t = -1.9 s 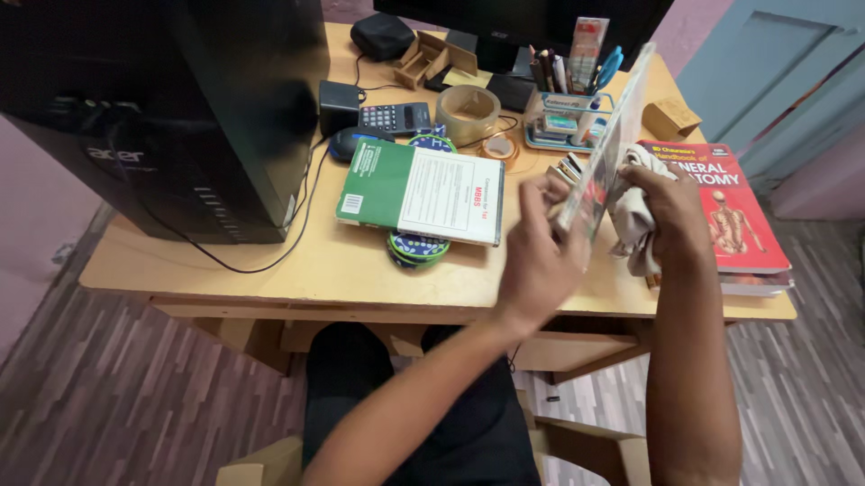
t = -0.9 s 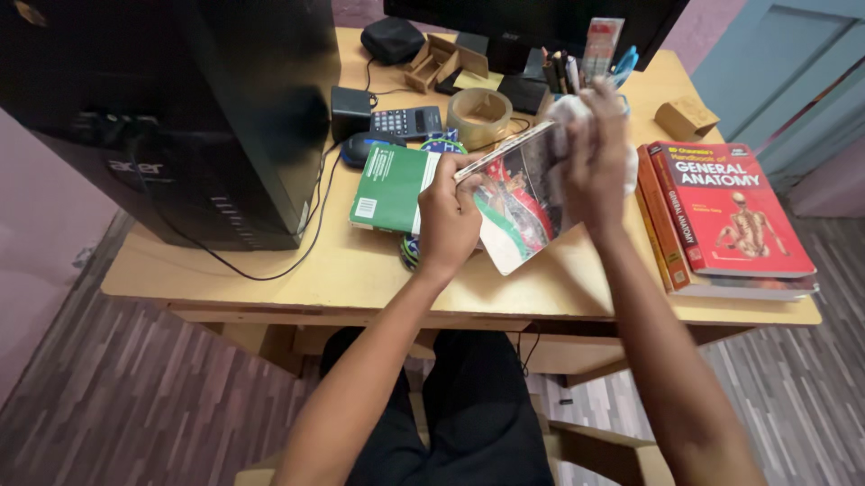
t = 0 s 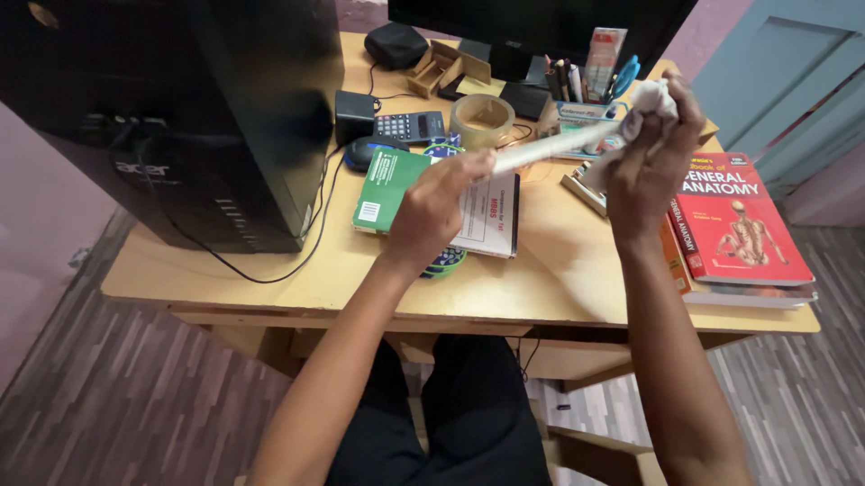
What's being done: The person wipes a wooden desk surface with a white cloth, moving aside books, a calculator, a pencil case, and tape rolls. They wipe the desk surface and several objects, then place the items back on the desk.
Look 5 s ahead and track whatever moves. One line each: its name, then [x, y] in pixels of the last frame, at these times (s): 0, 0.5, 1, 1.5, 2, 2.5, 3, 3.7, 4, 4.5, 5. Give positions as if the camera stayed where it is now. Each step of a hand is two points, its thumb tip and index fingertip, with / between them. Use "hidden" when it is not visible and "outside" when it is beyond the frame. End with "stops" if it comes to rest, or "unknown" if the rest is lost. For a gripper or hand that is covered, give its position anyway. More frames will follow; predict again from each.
white paperback with red and green picture: [547, 149] [506, 204] [515, 198] [509, 203] [513, 198] [490, 99] [675, 141] [745, 204] [734, 207] [752, 208] [752, 208]
white cloth: [643, 115] [516, 217] [479, 234] [506, 225] [494, 249] [617, 232] [635, 233] stops
green and white MBBS book: [432, 200] [432, 200] [432, 200] [432, 200] [432, 200] [432, 200] [432, 200] [432, 200] [432, 200] [432, 200] [465, 209]
left hand: [455, 182]/[486, 160] [457, 247]/[473, 240] [457, 250]/[468, 237] [454, 249]/[469, 234] [451, 234]/[462, 225] [407, 127]/[398, 134] [609, 187]/[598, 187] [726, 259]/[704, 235] [724, 259]/[699, 220] [609, 205]/[610, 186] [474, 213]/[467, 194]
right hand: [644, 117]/[665, 80] [498, 197]/[499, 170] [464, 220]/[449, 190] [502, 213]/[492, 176] [502, 240]/[472, 203] [575, 217]/[584, 188] [710, 185]/[716, 152] [800, 212]/[794, 198] [791, 215]/[785, 200] [633, 200]/[644, 163] [505, 261]/[487, 215]

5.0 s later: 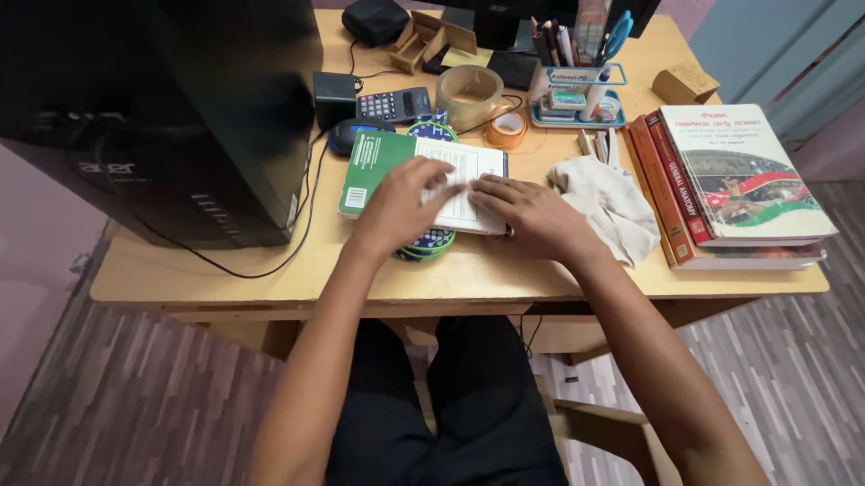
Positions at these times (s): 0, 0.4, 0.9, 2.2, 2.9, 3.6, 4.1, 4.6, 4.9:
white cloth: [608, 207] [608, 207] [608, 207] [608, 207] [608, 207] [608, 207] [519, 189] [609, 153] [568, 184]
green and white MBBS book: [424, 184] [433, 151] [615, 89] [758, 159] [753, 167] stops
white stapler: [597, 146] [597, 146] [597, 146] [597, 146] [597, 146] [597, 146] [597, 146] [559, 170] [537, 183]
left hand: [458, 193]/[450, 173] [443, 172]/[471, 146] [570, 98]/[559, 73] [735, 182]/[709, 159] [739, 192]/[690, 154] [688, 186]/[667, 156] [501, 187]/[498, 165] [526, 192]/[511, 174] [549, 187]/[533, 168]
right hand: [494, 241]/[472, 194] [507, 178]/[508, 150] [621, 132]/[624, 113] [791, 159]/[799, 149] [781, 170]/[789, 162] [756, 157]/[780, 121] [523, 231]/[517, 187] [601, 164]/[629, 139] [563, 205]/[572, 185]

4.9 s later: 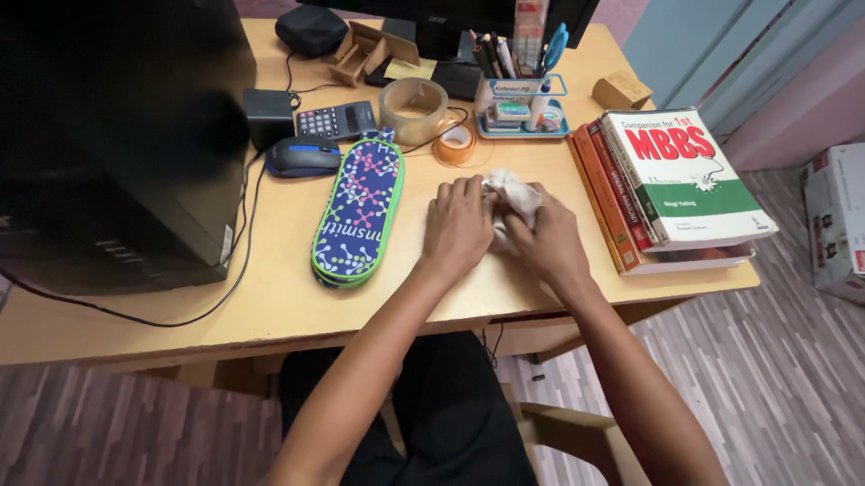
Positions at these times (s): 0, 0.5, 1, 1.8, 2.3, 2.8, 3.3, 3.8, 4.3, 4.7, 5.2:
white cloth: [511, 198] [566, 170] [472, 138] [506, 158] [500, 191] [494, 164] [509, 173] [491, 183] [474, 164] [477, 162] [502, 166]
white stapler: [487, 192] [480, 177] [471, 188] [474, 180] [474, 178] [485, 187] [475, 171] [472, 164] [454, 173] [460, 180] [467, 189]
left hand: [495, 199]/[478, 179] [491, 177]/[469, 177] [455, 168]/[483, 166] [472, 169]/[471, 154] [494, 204]/[478, 160] [489, 202]/[473, 161] [484, 178]/[473, 159] [451, 159]/[471, 172] [444, 162]/[470, 163] [457, 163]/[484, 168] [485, 197]/[465, 169]
right hand: [510, 217]/[518, 195] [564, 166]/[564, 157] [477, 160]/[480, 112] [508, 196]/[516, 154] [499, 214]/[479, 184] [505, 187]/[491, 155] [512, 186]/[511, 148] [487, 206]/[481, 155] [475, 220]/[459, 174] [490, 211]/[470, 177] [493, 200]/[492, 169]

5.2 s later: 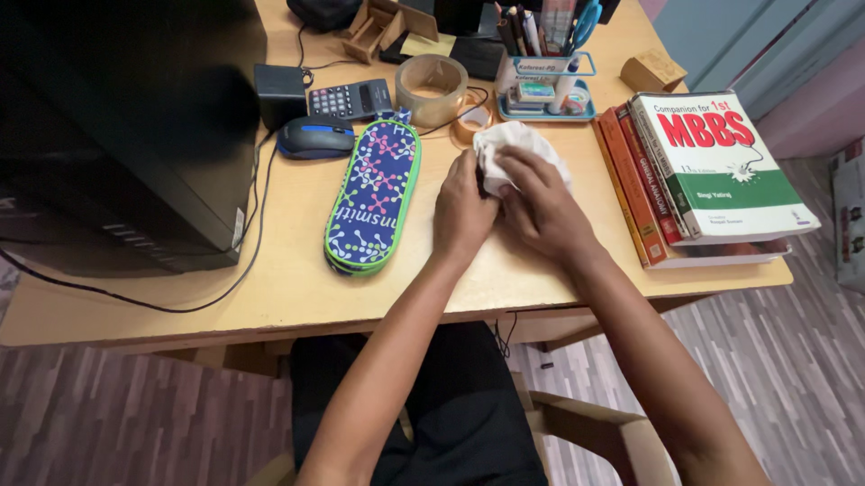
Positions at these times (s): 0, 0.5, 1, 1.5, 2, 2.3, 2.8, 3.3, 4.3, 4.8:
white cloth: [520, 153] [524, 148] [572, 143] [562, 135] [531, 144] [523, 147] [564, 141] [535, 137] [537, 146] [526, 145]
white stapler: [481, 175] [486, 176] [512, 169] [508, 168] [506, 176] [499, 177] [497, 169] [483, 163] stops
left hand: [501, 185]/[481, 156] [500, 189]/[468, 146] [506, 191]/[470, 157] [502, 189]/[480, 168] [480, 193]/[484, 163] [482, 187]/[485, 166] [492, 176]/[466, 162] [483, 159]/[471, 164] [474, 149]/[473, 194] [474, 153]/[473, 188]
right hand: [510, 190]/[511, 157] [521, 177]/[510, 150] [554, 161]/[552, 143] [544, 164]/[543, 153] [531, 169]/[529, 143] [521, 172]/[518, 148] [524, 170]/[530, 148] [526, 170]/[533, 145] [513, 188]/[513, 164] [520, 186]/[510, 156]

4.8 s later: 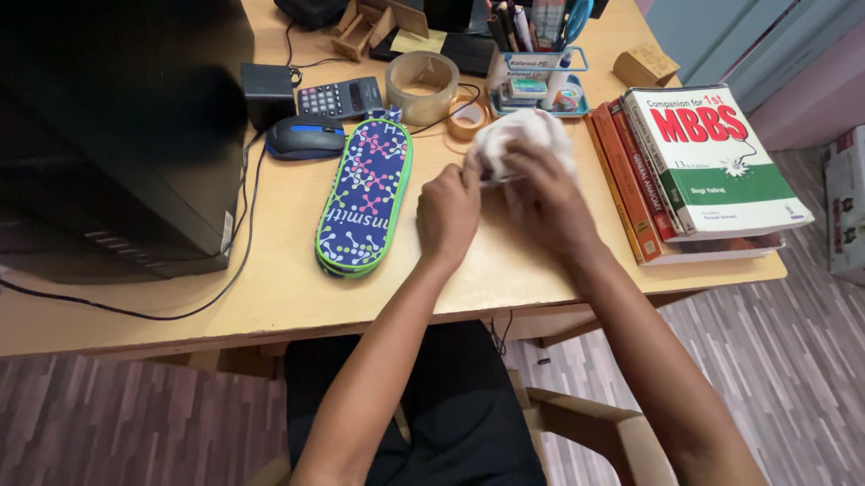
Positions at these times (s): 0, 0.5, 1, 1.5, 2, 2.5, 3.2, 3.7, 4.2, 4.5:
white cloth: [523, 146] [527, 154] [584, 198] [584, 198] [584, 198] [559, 177] [436, 143] [460, 136] [454, 133] [464, 121]
white stapler: [482, 165] [481, 126] [562, 136] [710, 94] [694, 121] stops
blue patterned pencil case with green trim: [364, 196] [364, 196] [364, 196] [364, 196] [364, 196] [364, 196] [329, 214] [332, 203] stops
dark calculator: [339, 100] [339, 100] [339, 100] [339, 100] [339, 100] [339, 100] [339, 100] [339, 100] [350, 101] [362, 107]
left hand: [471, 154]/[470, 189] [443, 140]/[466, 161] [535, 180]/[511, 155] [584, 240]/[582, 196] [588, 240]/[578, 187] [548, 187]/[536, 170] [412, 203]/[384, 174] [381, 137]/[370, 123] [374, 125]/[363, 79] [385, 132]/[360, 85]
right hand: [517, 187]/[507, 156] [508, 193]/[510, 161] [577, 144]/[578, 125] [723, 96]/[713, 104] [703, 118]/[729, 141] [555, 232]/[552, 182] [432, 144]/[434, 113] [456, 125]/[470, 103] [450, 126]/[464, 99] [464, 107]/[484, 89]

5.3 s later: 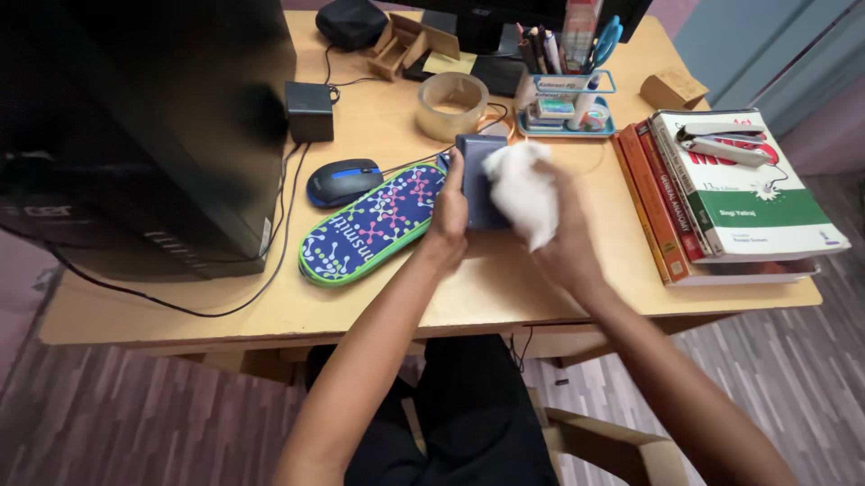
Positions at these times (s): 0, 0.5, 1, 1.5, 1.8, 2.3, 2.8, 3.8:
white cloth: [523, 192] [514, 180] [515, 167] [500, 168] [501, 196] [513, 186] [565, 191] [519, 198]
dark calculator: [482, 182] [480, 209] [487, 197] [495, 227] [492, 222] [487, 214] [506, 212] hidden
left hand: [453, 156]/[496, 158] [469, 163]/[506, 160] [471, 168]/[511, 168] [481, 174]/[510, 175] [468, 171]/[505, 168] [474, 172]/[512, 175] [501, 182]/[494, 171] [479, 175]/[498, 168]
right hand: [518, 220]/[539, 168] [484, 213]/[485, 157] [511, 175]/[505, 145] [507, 169]/[497, 151] [487, 246]/[484, 187] [512, 237]/[514, 186] [563, 233]/[562, 197] [516, 257]/[496, 190]

